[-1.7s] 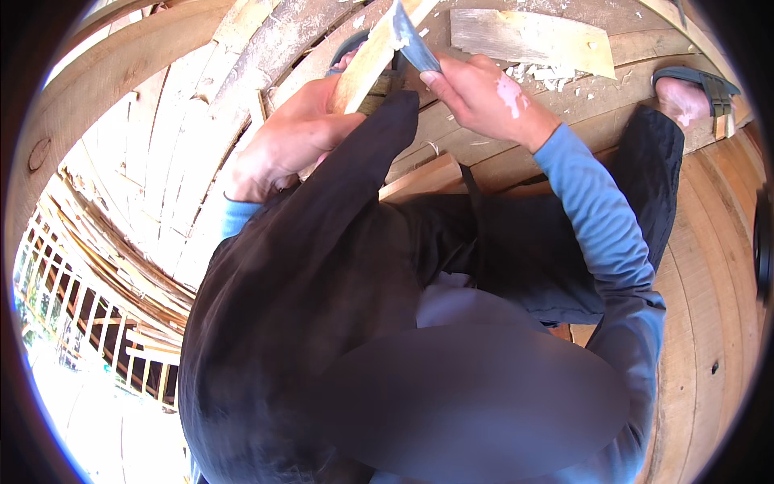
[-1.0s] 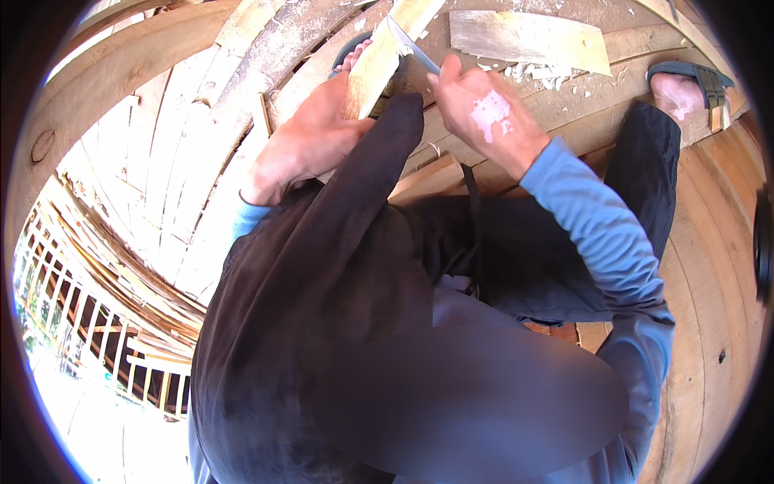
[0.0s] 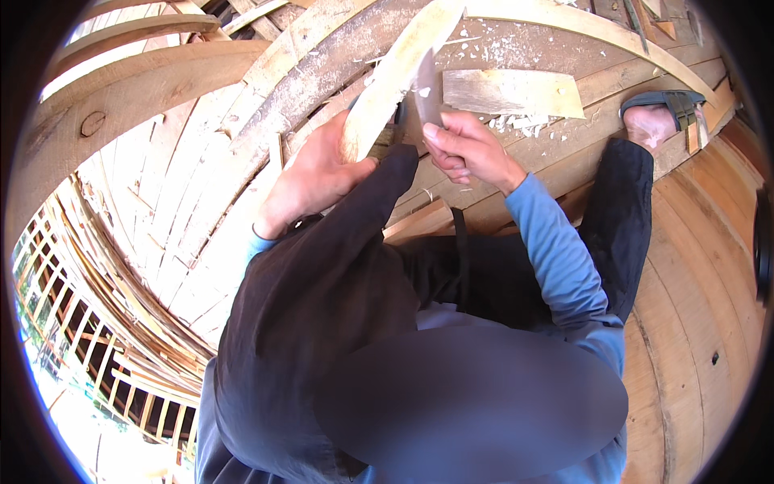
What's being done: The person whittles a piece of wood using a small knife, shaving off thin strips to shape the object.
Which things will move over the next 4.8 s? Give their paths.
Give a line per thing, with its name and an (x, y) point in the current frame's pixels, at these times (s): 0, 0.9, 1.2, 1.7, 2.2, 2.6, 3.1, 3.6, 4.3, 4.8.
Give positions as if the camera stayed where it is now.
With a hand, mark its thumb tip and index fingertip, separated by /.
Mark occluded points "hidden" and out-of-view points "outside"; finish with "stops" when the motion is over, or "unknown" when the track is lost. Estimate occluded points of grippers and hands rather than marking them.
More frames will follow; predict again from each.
pointed notched wooden slat: (392, 79) outside outside outside outside outside outside outside outside outside
small curved knife with wooden handle: (432, 121) (502, 47) (512, 37) (531, 29) (555, 39) (530, 52) (534, 69) (519, 11) (517, 23) (535, 65)
left hand: (373, 159)/(373, 113) (410, 97)/(396, 53) (433, 97)/(407, 62) (455, 55)/(433, 27) (491, 83)/(484, 52) (477, 49)/(458, 21) (458, 33)/(432, 14) (457, 46)/(437, 21) (447, 58)/(424, 27) (441, 44)/(416, 13)
right hand: (428, 124)/(444, 148) (455, 24)/(446, 26) (463, 17)/(458, 21) outside/(487, 4) (519, 20)/(516, 19) (497, 43)/(502, 43) (511, 55)/(508, 52) outside (482, 6)/(477, 5) (527, 49)/(518, 45)

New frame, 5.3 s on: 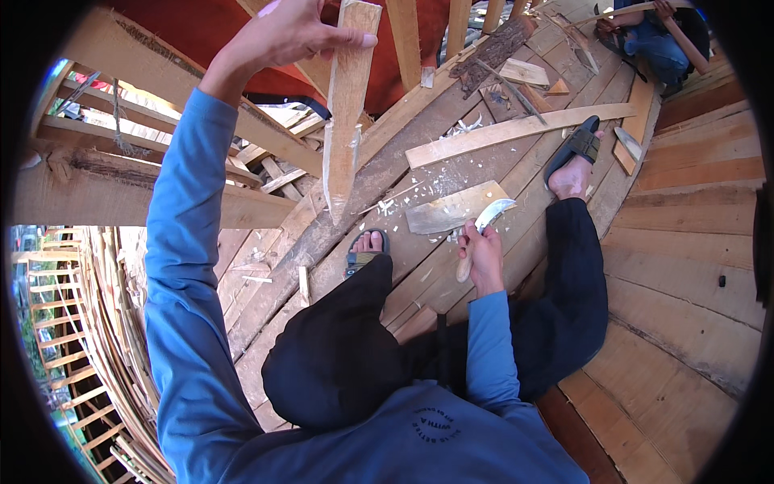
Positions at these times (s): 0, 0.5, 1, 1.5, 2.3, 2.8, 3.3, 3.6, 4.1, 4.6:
pointed notched wooden slat: (345, 115) (379, 96) (377, 103) (376, 109) (375, 119) (376, 121) (374, 128) (374, 129) (395, 143) (411, 147)
small curved knife with wooden handle: (479, 227) (483, 230) (480, 231) (478, 231) (474, 231) (474, 231) (474, 231) (474, 231) (488, 226) (519, 225)
left hand: (377, 43)/(363, 35) outside/(394, 10) (395, 7)/(386, 20) (395, 14)/(372, 29) (385, 24)/(362, 39) (388, 28)/(370, 42) (383, 35)/(364, 50) (382, 37)/(364, 53) (349, 63)/(349, 64) (286, 126)/(282, 126)
right hand: (469, 221)/(468, 222) (469, 227)/(469, 225) (467, 227)/(466, 225) (468, 229)/(464, 225) (466, 229)/(460, 227) (465, 229)/(460, 227) (465, 229)/(459, 227) (465, 230)/(460, 228) (482, 221)/(475, 218) (536, 202)/(519, 189)

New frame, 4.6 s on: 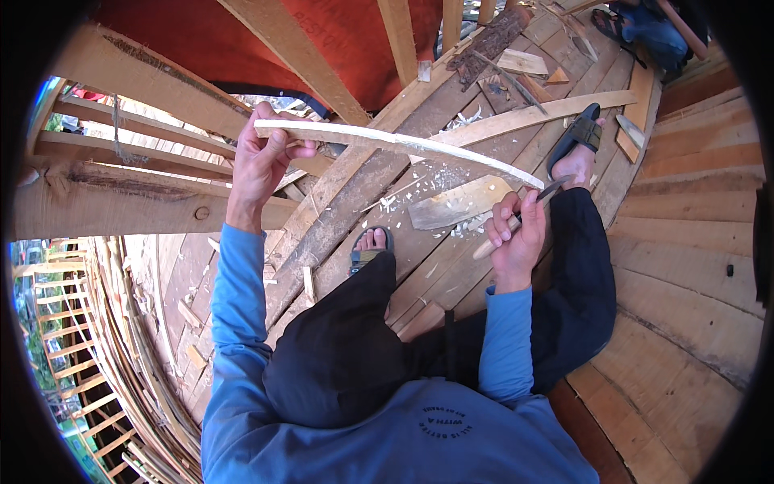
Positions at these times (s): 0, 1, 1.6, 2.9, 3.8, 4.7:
pointed notched wooden slat: (405, 142) (403, 161) (416, 177) (409, 184) (397, 184) (383, 191)
small curved knife with wooden handle: (520, 217) (490, 171) (438, 226) (433, 225) (425, 223) (407, 219)
left hand: (277, 128)/(274, 128) (373, 197)/(370, 223) (401, 227)/(408, 227) (403, 234)/(404, 227) (390, 227)/(394, 238) (385, 227)/(386, 238)
right hand: (537, 193)/(519, 180) (490, 178)/(492, 140) (442, 226)/(448, 244) (437, 229)/(452, 254) (430, 224)/(445, 251) (412, 225)/(422, 250)

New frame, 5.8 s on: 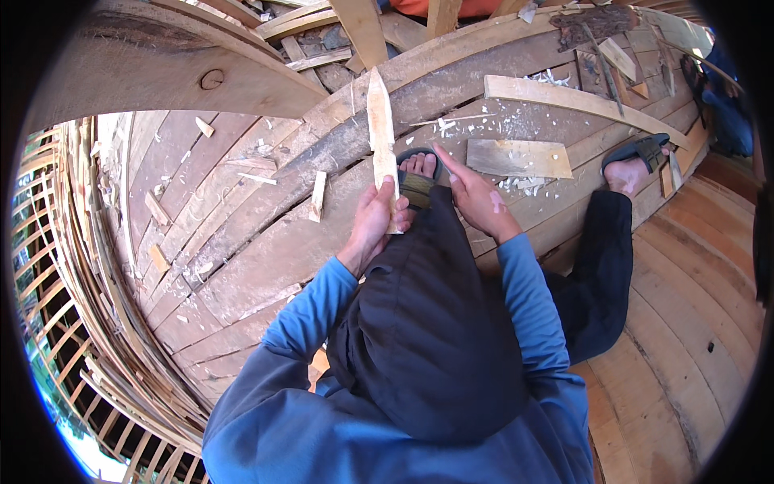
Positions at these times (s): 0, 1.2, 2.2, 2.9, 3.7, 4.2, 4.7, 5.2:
pointed notched wooden slat: (382, 139) (385, 146) (399, 148) stops
small curved knife with wooden handle: (443, 166) (424, 164) (420, 162) (409, 160) stops
left hand: (390, 177)/(398, 184) (392, 178)/(401, 191) (412, 180)/(408, 187) (414, 180)/(414, 196) (414, 181)/(422, 194) (415, 179)/(417, 195) stops
right hand: (455, 179)/(438, 148) (432, 162)/(459, 177) (450, 178)/(416, 156) (445, 179)/(411, 156) (432, 172)/(415, 161) (448, 171)/(411, 155) (451, 170)/(418, 152) (451, 165)/(413, 152)

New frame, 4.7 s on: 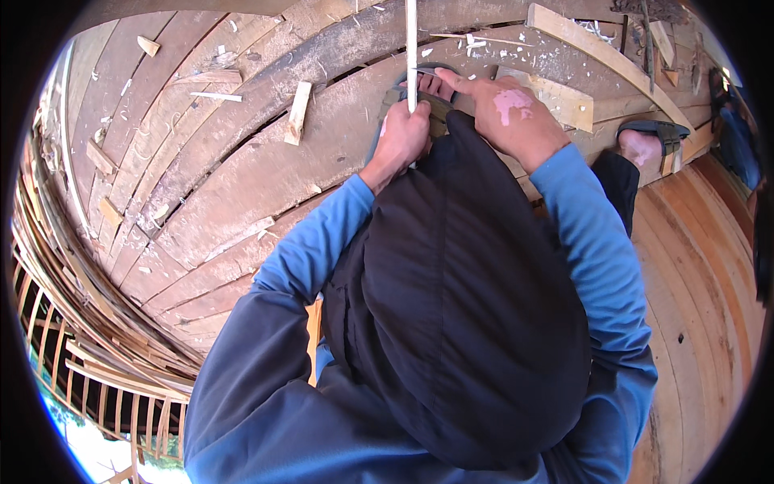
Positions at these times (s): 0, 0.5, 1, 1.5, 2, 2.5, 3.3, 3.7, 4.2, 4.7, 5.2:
right hand: (483, 100)/(442, 69) (488, 95)/(439, 69) (475, 100)/(444, 72) (492, 94)/(442, 73) (467, 100)/(436, 69) (472, 90)/(449, 70) (493, 89)/(450, 68) (464, 100)/(449, 76) (494, 79)/(450, 71) (476, 97)/(442, 71) (492, 88)/(451, 72)

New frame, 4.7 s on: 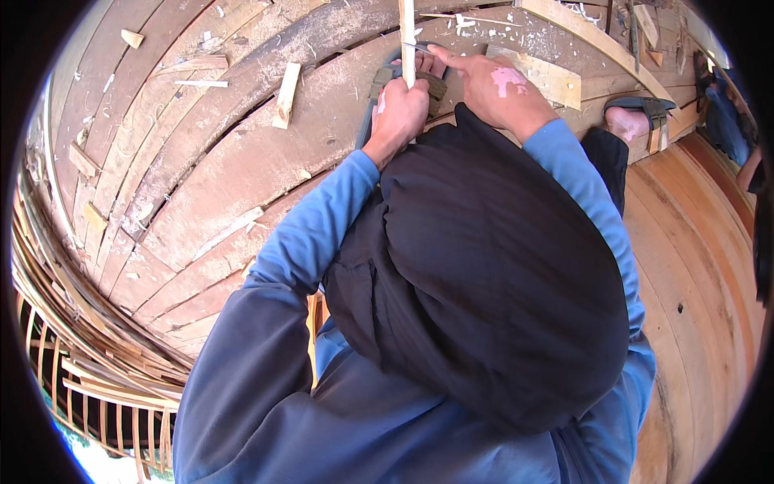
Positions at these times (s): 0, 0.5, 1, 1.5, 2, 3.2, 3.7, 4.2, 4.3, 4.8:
pointed notched wooden slat: (408, 36) (408, 37) (406, 37) (406, 38) (406, 38) (409, 24) outside outside outside outside
small curved knife with wooden handle: (428, 51) (433, 50) (429, 51) (431, 50) (431, 52) (481, 88) (544, 123) (551, 127) (548, 125) (538, 115)
left hand: (422, 79)/(421, 96) (422, 81)/(420, 98) (420, 80)/(419, 93) (420, 83)/(417, 97) (418, 81)/(421, 98) (415, 75)/(398, 88) (487, 64)/(444, 52) (512, 72)/(471, 57) (510, 72)/(467, 55) (492, 70)/(451, 52)
right hand: (468, 71)/(434, 47) (484, 63)/(442, 49) (461, 79)/(436, 52) (472, 68)/(436, 48) (463, 85)/(435, 58) (489, 99)/(473, 64) (544, 133)/(549, 93) (549, 138)/(556, 99) (547, 136)/(554, 97) (536, 127)/(541, 84)

